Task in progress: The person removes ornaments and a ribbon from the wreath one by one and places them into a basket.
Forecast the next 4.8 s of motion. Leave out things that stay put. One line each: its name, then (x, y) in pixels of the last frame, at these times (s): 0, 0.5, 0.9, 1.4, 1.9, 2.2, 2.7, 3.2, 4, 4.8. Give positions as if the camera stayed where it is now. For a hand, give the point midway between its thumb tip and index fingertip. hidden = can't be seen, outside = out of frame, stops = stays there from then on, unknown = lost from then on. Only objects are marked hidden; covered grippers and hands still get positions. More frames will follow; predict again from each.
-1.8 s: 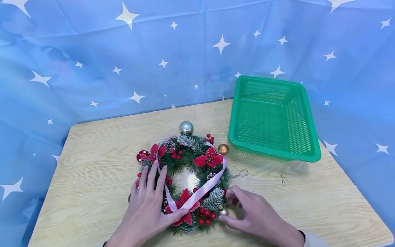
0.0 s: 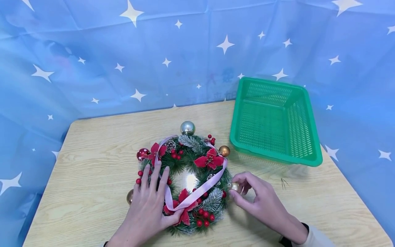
small pale gold bauble: (235, 187) (245, 171) (256, 156) (266, 144) (274, 138) (277, 134) (276, 129) (270, 131) (269, 144) (267, 144)
right hand: (236, 190) (245, 174) (257, 157) (267, 146) (275, 139) (278, 136) (277, 131) (273, 132) (272, 145) (274, 134)

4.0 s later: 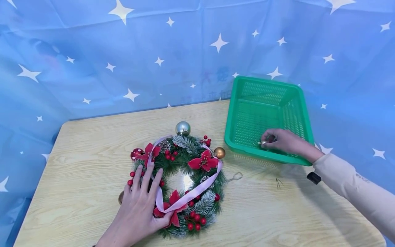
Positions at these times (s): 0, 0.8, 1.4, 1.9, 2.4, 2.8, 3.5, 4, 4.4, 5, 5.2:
orange-gold bauble: (219, 152) (219, 152) (220, 154) (221, 157) (223, 159) (224, 161) hidden hidden hidden (221, 174) (222, 176)
large silver bauble: (183, 128) (183, 128) (184, 129) (187, 130) (189, 130) (190, 131) (192, 131) (192, 131) (197, 133) (200, 133) (202, 134)
right hand: (267, 145) (269, 134) (271, 130) (266, 134) (252, 150) (231, 173) (213, 178) (209, 181) (206, 184) (210, 182) (209, 181)

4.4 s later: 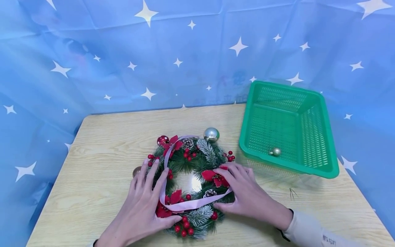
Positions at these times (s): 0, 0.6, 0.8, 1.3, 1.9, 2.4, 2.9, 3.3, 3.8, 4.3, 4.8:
orange-gold bauble: hidden (234, 179) (234, 181) hidden hidden hidden (234, 195) (234, 195) (234, 195) (234, 195) (235, 190)
large silver bauble: (211, 135) (214, 136) (216, 137) (219, 137) (223, 141) (228, 145) stops
right hand: (218, 188) (222, 186) (222, 185) (217, 182) (215, 186) (213, 188) (224, 188) (234, 189) (235, 196) (235, 198) (238, 193)

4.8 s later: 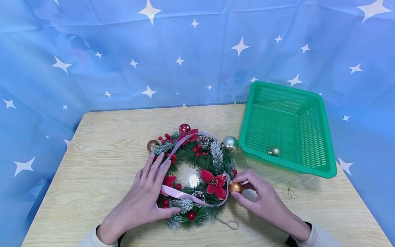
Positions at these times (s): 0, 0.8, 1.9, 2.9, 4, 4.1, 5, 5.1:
orange-gold bauble: (235, 189) (253, 159) (282, 136) (286, 145) (284, 147) stops
right hand: (238, 191) (256, 162) (286, 135) (286, 146) (286, 145) (286, 142) (270, 139) (265, 143)

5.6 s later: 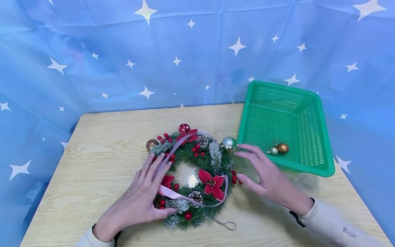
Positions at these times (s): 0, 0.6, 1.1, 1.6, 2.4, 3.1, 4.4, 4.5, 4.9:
large silver bauble: (228, 145) (229, 145) (229, 146) (233, 152) (234, 155) hidden hidden hidden hidden
right hand: (241, 163) (220, 182) (217, 179) (216, 183) (218, 182) (214, 182) (218, 182) (221, 179) (232, 172)

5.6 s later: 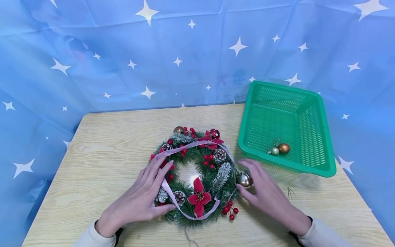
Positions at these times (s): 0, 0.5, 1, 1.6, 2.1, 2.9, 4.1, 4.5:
large silver bauble: (245, 179) (246, 178) (245, 177) (243, 171) (247, 163) (258, 145) (272, 133) (272, 135)
right hand: (244, 174) (245, 179) (246, 177) (245, 172) (250, 163) (262, 145) (274, 132) (273, 134)

